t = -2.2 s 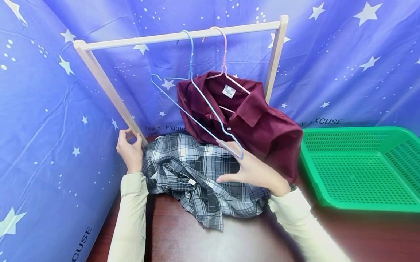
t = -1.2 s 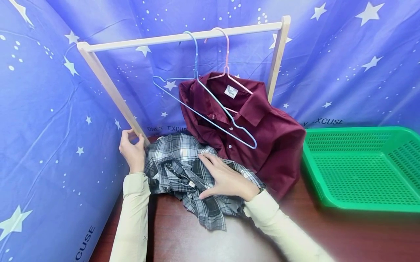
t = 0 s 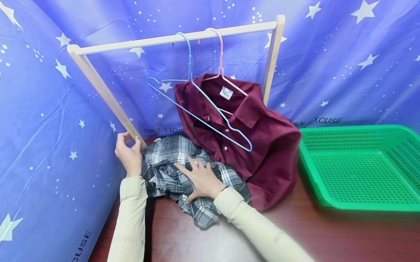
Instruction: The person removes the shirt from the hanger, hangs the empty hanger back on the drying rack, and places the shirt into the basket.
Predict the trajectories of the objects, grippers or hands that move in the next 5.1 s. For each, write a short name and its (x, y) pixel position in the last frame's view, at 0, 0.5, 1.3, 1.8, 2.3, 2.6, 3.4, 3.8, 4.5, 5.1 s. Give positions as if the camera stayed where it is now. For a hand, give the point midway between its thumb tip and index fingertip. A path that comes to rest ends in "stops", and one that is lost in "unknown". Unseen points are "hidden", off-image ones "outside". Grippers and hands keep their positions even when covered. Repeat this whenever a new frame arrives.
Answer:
gray plaid shirt: (190, 178) (188, 180) (190, 179) (195, 179) (201, 179) (210, 179) (230, 184) (241, 183) (260, 184) (281, 181)
right hand: (185, 184) (188, 188) (191, 184) (191, 181) (194, 182) (201, 183) (227, 187) (238, 185) (264, 176) (292, 170)

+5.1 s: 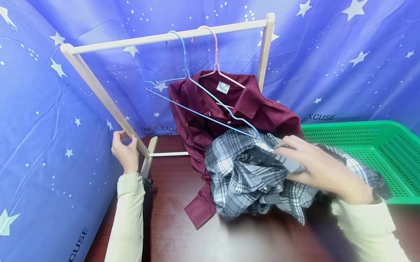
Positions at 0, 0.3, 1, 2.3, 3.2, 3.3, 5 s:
gray plaid shirt: (272, 176) (287, 173) (309, 168) (314, 167) (317, 168) (317, 168) (322, 166)
right hand: (285, 165) (306, 161) (341, 153) (349, 153) (349, 142) (341, 141) (339, 168)

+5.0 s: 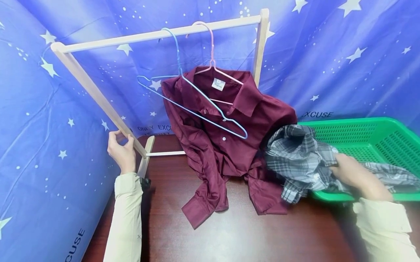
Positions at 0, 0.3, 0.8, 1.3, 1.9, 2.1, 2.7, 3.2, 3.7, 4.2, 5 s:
gray plaid shirt: (318, 164) (313, 164) (314, 165) (314, 165) (322, 164) (322, 164) (324, 159) (336, 158) (340, 161) (340, 165) (342, 168)
right hand: (336, 166) (336, 162) (315, 156) (294, 169) (300, 168) (301, 167) (317, 154) (350, 147) (360, 158) (348, 165) (333, 164)

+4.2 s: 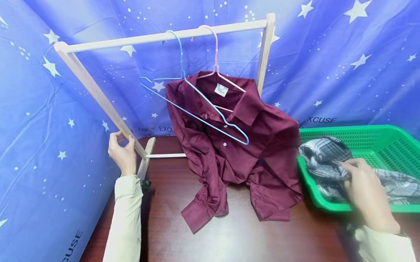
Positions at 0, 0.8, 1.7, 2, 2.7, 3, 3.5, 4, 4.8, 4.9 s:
gray plaid shirt: (345, 172) (345, 175) (348, 174) (346, 172) (345, 174) (352, 178) stops
right hand: (351, 172) (335, 171) (327, 160) (325, 170) (323, 170) (327, 162) (318, 134) (299, 121) (272, 116) (270, 116)

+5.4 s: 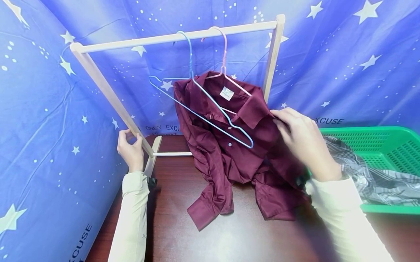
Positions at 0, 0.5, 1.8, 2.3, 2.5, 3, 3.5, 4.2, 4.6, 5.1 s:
maroon shirt: (236, 146) (236, 146) (238, 142) (243, 144) (244, 144) (246, 147) (246, 151) (242, 157) (240, 161) (238, 168)
pink wire hanger: (224, 76) (223, 76) (234, 64) (245, 68) (248, 67) (250, 73) (249, 83) (245, 101) (240, 112) (234, 127)
right hand: (279, 116) (277, 116) (294, 106) (302, 113) (305, 113) (307, 118) (305, 126) (298, 139) (293, 147) (286, 156)

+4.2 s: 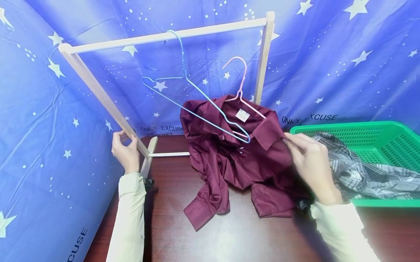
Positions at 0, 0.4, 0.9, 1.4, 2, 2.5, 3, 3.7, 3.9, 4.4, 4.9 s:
maroon shirt: (238, 156) (236, 160) (233, 167) (232, 168) (231, 170) (230, 173) (229, 175) stops
pink wire hanger: (239, 100) (234, 111) (229, 126) (227, 130) (225, 134) (222, 139) (220, 141) (213, 144) (210, 145) stops
left hand: (133, 134) (133, 134) (133, 132) (130, 133) (156, 140) (182, 154) (187, 160) (190, 158) (193, 155) (200, 150) (205, 147)
right hand: (291, 137) (286, 145) (280, 154) (279, 158) (278, 162) (277, 165) (276, 165) (266, 164) (264, 165) stops

